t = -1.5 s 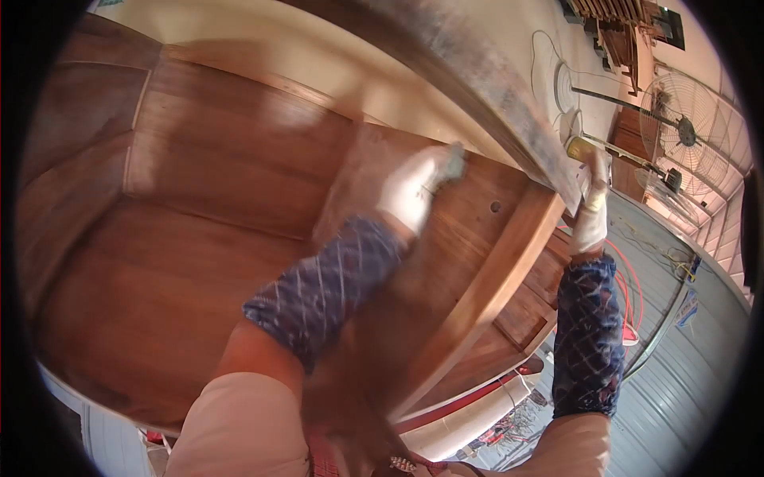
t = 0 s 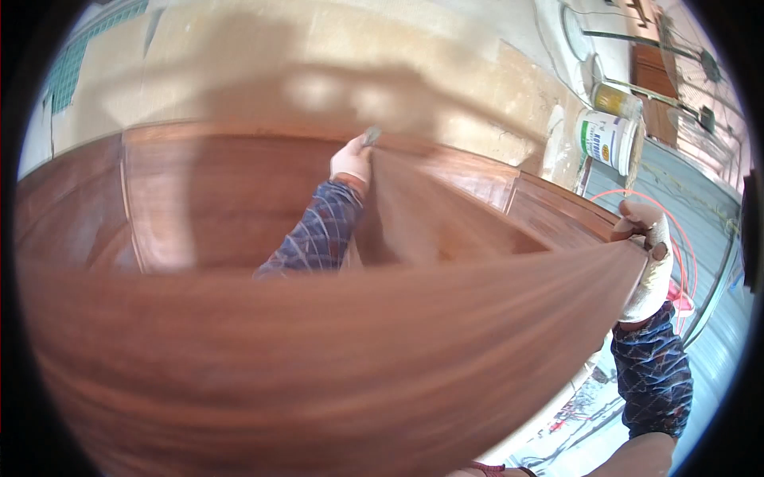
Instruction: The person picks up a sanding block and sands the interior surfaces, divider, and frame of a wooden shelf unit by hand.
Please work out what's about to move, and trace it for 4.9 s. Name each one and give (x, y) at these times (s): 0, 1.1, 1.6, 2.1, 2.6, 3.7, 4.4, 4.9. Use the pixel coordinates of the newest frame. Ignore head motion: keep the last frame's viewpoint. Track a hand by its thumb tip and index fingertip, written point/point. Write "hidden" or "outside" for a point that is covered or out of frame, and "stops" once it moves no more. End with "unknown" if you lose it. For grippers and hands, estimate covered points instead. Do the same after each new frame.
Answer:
green-grey sanding pad: (371, 136) (372, 167) (363, 166) (461, 238) (525, 255) (461, 347) hidden hidden
left hand: (371, 147)/(371, 139) (371, 174)/(372, 176) (364, 175)/(363, 169) (461, 237)/(464, 227) (513, 259)/(523, 242) (454, 347)/(463, 331) (288, 366)/(296, 360) (341, 468)/(347, 464)

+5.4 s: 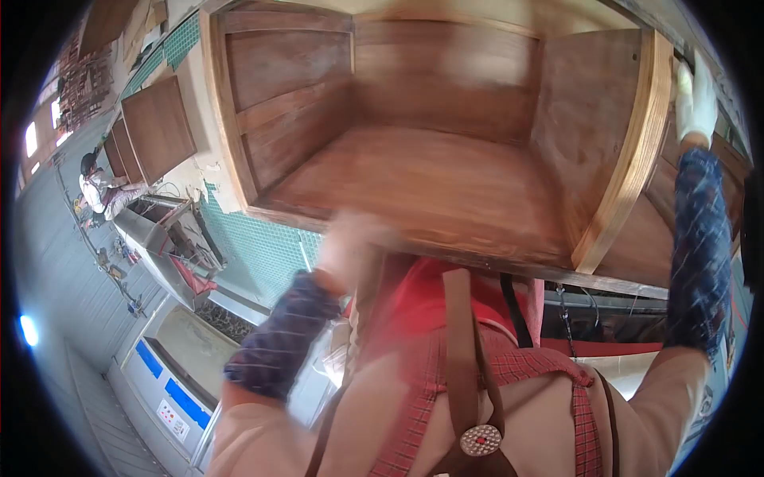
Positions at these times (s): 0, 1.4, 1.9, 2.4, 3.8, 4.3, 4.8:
green-grey sanding pad: hidden (299, 184) (297, 183) (339, 149) (328, 208) (272, 205) (522, 246)
left hand: (376, 241)/(390, 238) (252, 136)/(213, 113) (249, 145)/(213, 118) (241, 144)/(206, 115) (246, 133)/(214, 112) (251, 127)/(223, 105) (246, 127)/(220, 109)

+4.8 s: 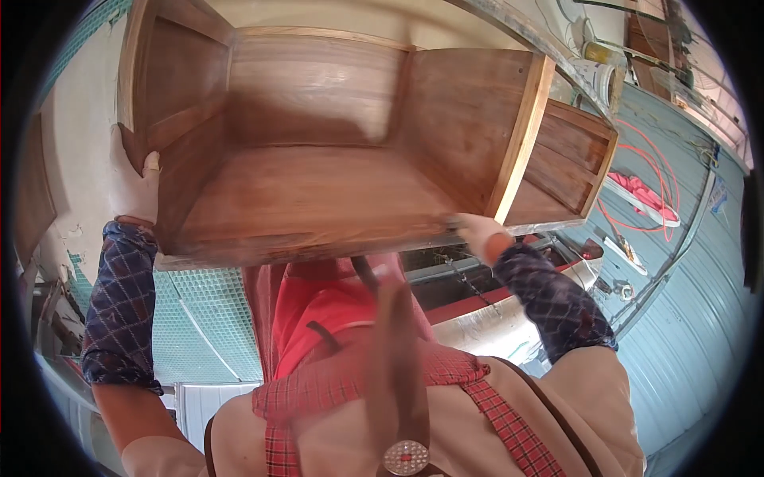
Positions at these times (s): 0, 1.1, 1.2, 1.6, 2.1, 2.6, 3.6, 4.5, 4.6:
green-grey sanding pad: (449, 223) (478, 217) (482, 195) (506, 92) (505, 224) (524, 211) (470, 198) (410, 175) (413, 178)
left hand: (148, 149)/(118, 125) (335, 212)/(326, 197) (337, 212)/(326, 200) (319, 207)/(312, 197) (315, 202)/(308, 194) (395, 191)/(389, 176) (407, 195)/(393, 186) (424, 214)/(419, 202) (423, 214)/(418, 202)
right hand: (448, 233)/(439, 225) (481, 217)/(481, 208) (484, 197)/(483, 186) (510, 106)/(510, 100) (507, 229)/(506, 217) (527, 217)/(522, 210) (474, 211)/(463, 203) (417, 175)/(410, 176) (419, 180)/(412, 181)

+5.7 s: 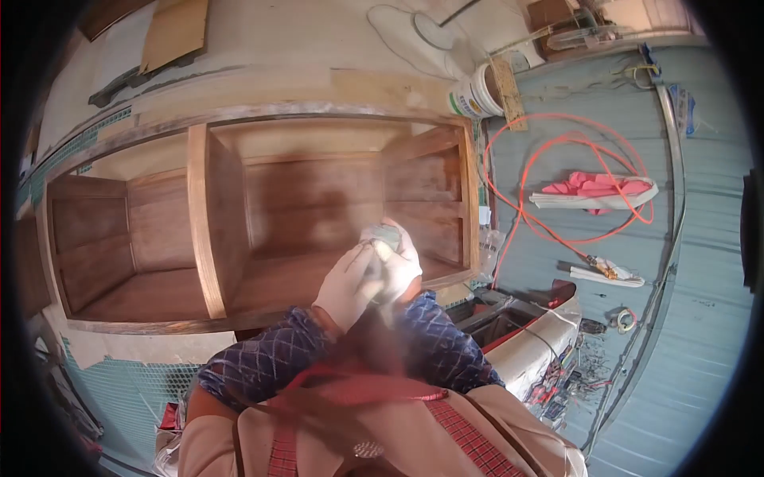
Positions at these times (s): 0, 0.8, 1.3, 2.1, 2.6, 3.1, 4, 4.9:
green-grey sanding pad: (380, 238) (454, 183) (454, 164) (458, 156) (448, 181) (423, 155) (417, 155) (455, 130)
left hand: (384, 279)/(375, 245) (457, 183)/(455, 183) (453, 164)/(451, 161) (455, 158)/(457, 152) (448, 181)/(447, 176) (425, 155)/(425, 154) (423, 153)/(427, 155) (449, 132)/(458, 128)
right hand: (380, 245)/(384, 221) (470, 199)/(467, 199) (474, 198)/(467, 203) (481, 203)/(472, 209) (475, 204)/(469, 206) (479, 204)/(476, 208) (471, 198)/(469, 204) (459, 200)/(463, 201)

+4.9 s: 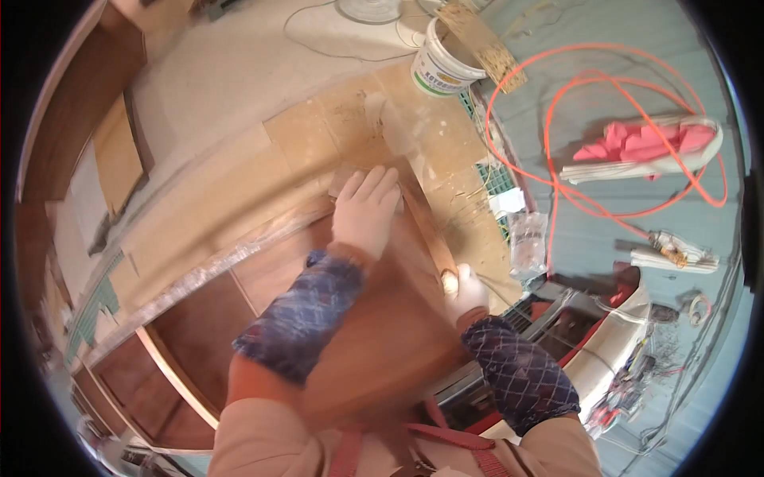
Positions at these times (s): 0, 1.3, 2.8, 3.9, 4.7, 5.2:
green-grey sanding pad: (394, 197) (374, 186) (283, 230) (415, 167) (147, 309) (116, 348)
left hand: (384, 205)/(396, 190) (372, 183)/(363, 166) (287, 234)/(270, 216) (416, 173)/(414, 161) (144, 310)/(140, 301) (118, 342)/(121, 340)
right hand: (446, 276)/(454, 271) (441, 267)/(447, 262) (448, 260)/(455, 261) (435, 263)/(442, 266) (348, 268)/(349, 237) (166, 272)/(179, 254)

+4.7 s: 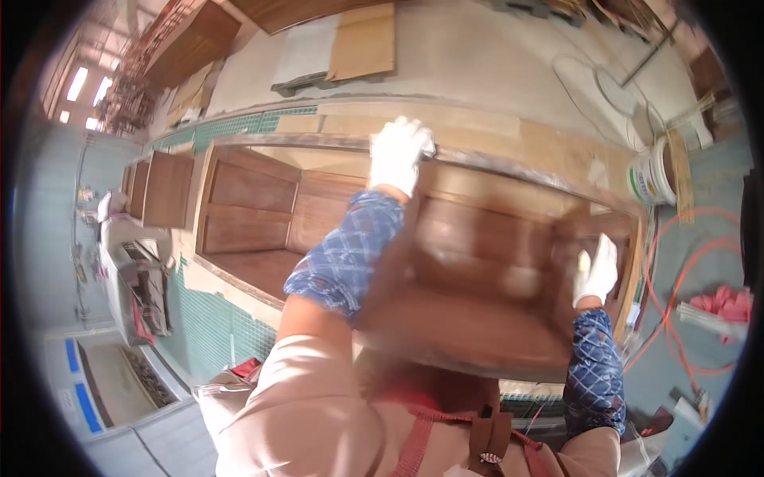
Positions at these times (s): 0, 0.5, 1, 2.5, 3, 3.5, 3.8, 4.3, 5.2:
green-grey sanding pad: (426, 148) (280, 154) (258, 153) (322, 303) (442, 359) (554, 395) (554, 400) hidden hidden
left hand: (421, 145)/(426, 136) (292, 151)/(294, 153) (258, 151)/(260, 152) (315, 291)/(326, 279) (409, 358)/(425, 323) (522, 424)/(545, 403) (501, 425)/(517, 409) (475, 386)/(481, 379) (548, 454)/(556, 440)
right hand: (587, 254)/(605, 235) (443, 143)/(456, 142) (469, 154)/(480, 158) (461, 186)/(469, 164) (463, 407)/(489, 361) (528, 426)/(526, 384) (540, 408)/(537, 391) (565, 450)/(576, 440) outside

